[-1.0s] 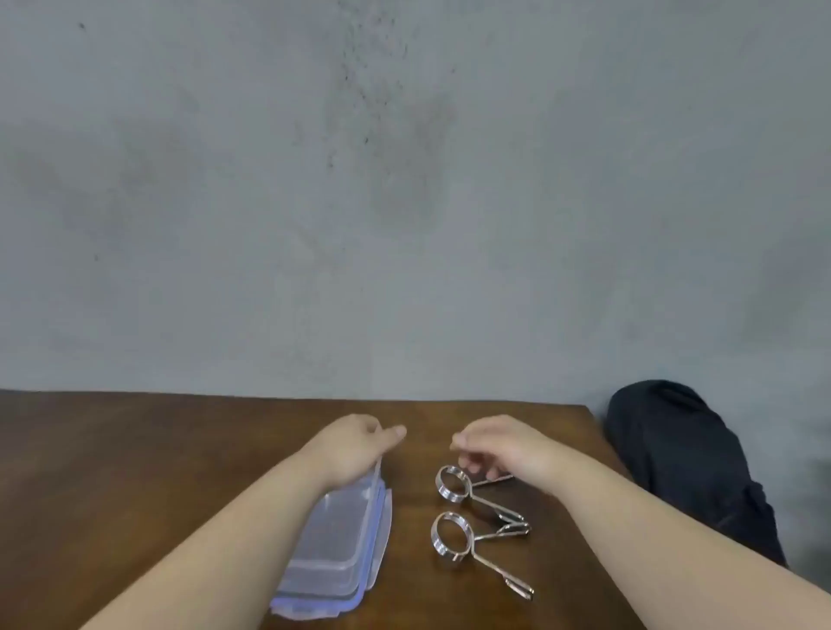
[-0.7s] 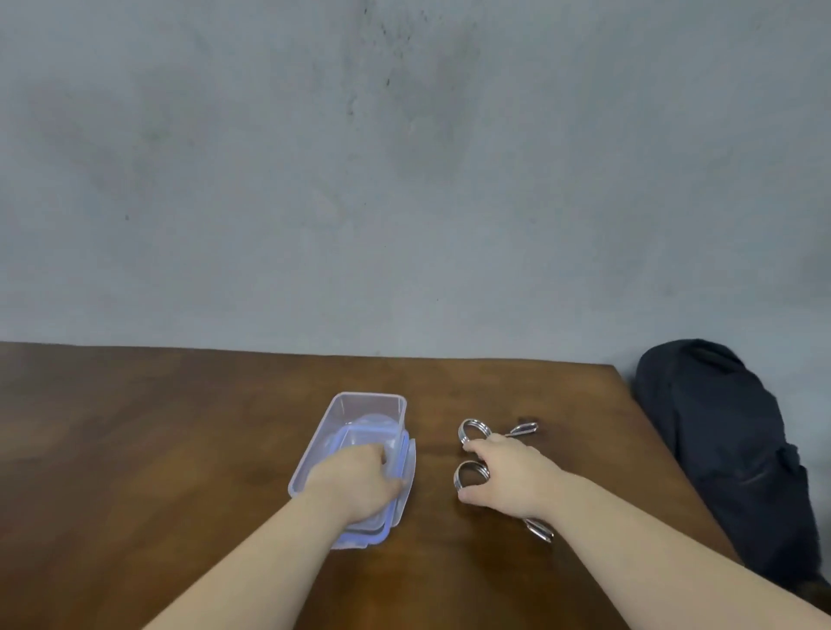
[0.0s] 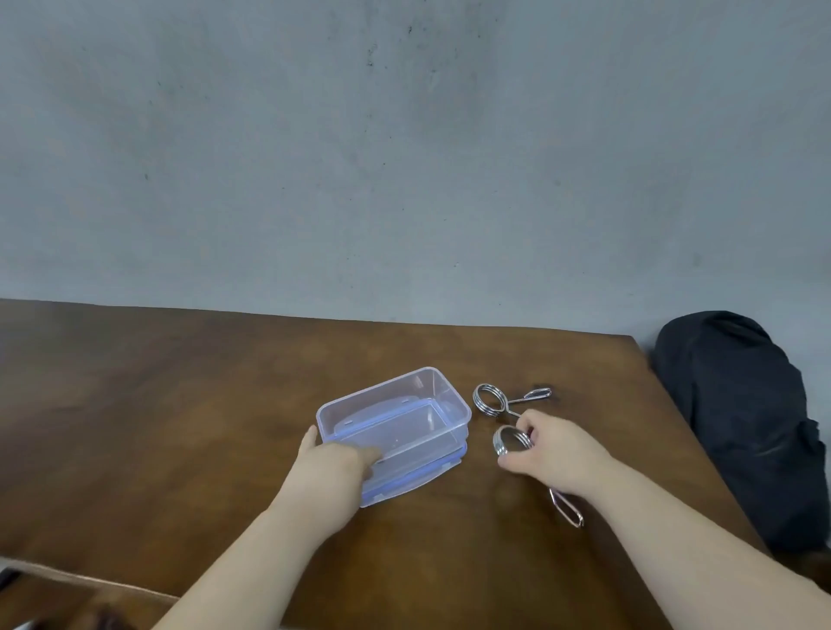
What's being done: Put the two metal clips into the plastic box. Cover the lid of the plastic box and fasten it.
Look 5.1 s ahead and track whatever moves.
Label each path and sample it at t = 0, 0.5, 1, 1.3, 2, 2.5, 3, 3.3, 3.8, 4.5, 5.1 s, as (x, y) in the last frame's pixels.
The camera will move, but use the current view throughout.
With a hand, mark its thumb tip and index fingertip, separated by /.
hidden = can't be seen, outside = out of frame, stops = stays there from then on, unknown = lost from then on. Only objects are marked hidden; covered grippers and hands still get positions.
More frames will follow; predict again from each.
clear plastic box: (393, 423) (449, 461) (445, 472) (454, 459) (465, 457) (466, 458) (471, 454) (472, 451) (472, 444) (496, 401) (498, 427)
clear lid with blue rim: (400, 451) (447, 483) (432, 497) (454, 465) (454, 465) (454, 465) (454, 465) (454, 465) (454, 465) (489, 489) (477, 430)
metal spring clip: (530, 455) (451, 420) (421, 463) (423, 460) (467, 411) stops
metal spring clip: (508, 404) (508, 404) (508, 404) (508, 404) (499, 401) (492, 346) (468, 436) (469, 442) (497, 409) stops
left hand: (338, 475)/(378, 452) (387, 482)/(413, 487) (402, 518)/(376, 419) (423, 510)/(412, 435) (430, 506)/(412, 414) (432, 501)/(411, 424) (444, 495)/(423, 423) (445, 494)/(421, 419) (450, 519)/(424, 415) (422, 474)/(421, 484) (437, 361)/(418, 382)
right hand: (500, 459)/(522, 444) (425, 428)/(432, 405) (403, 476)/(410, 449) (405, 468)/(408, 448) (480, 415)/(486, 392) (463, 352)/(467, 340) (455, 455)/(473, 441) (449, 462)/(458, 440) (472, 489)/(499, 486) (501, 436)/(530, 443) (565, 353)/(536, 387)

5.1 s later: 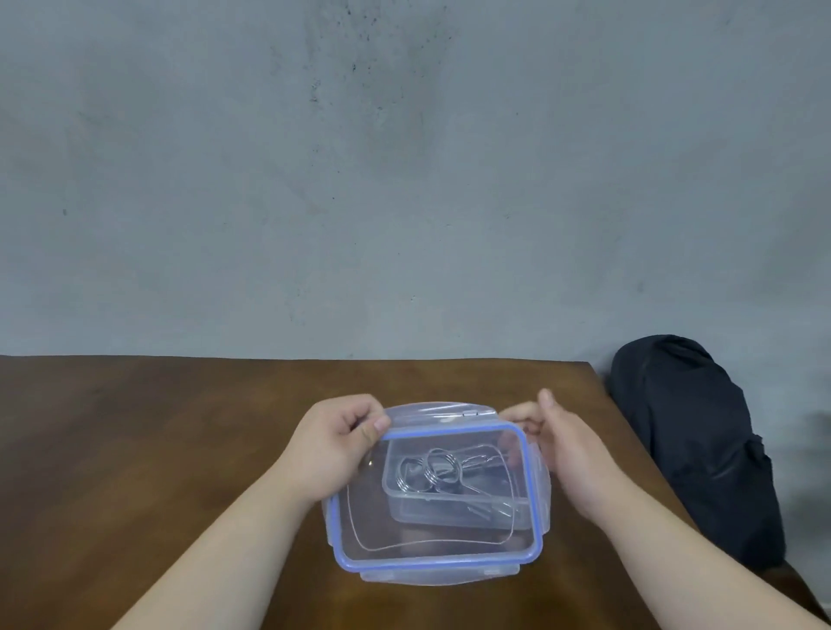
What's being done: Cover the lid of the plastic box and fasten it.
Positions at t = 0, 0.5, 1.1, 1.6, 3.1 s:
clear lid with blue rim: (436, 495) (466, 448) (462, 457) stops
left hand: (390, 416)/(371, 439) (394, 423)/(392, 435) (389, 436)/(397, 435) (393, 441)/(404, 409) (437, 512)/(442, 405)
right hand: (525, 395)/(498, 434) (515, 399)/(511, 417) (510, 417)/(511, 434) (510, 421)/(499, 417) (489, 517)/(464, 421)

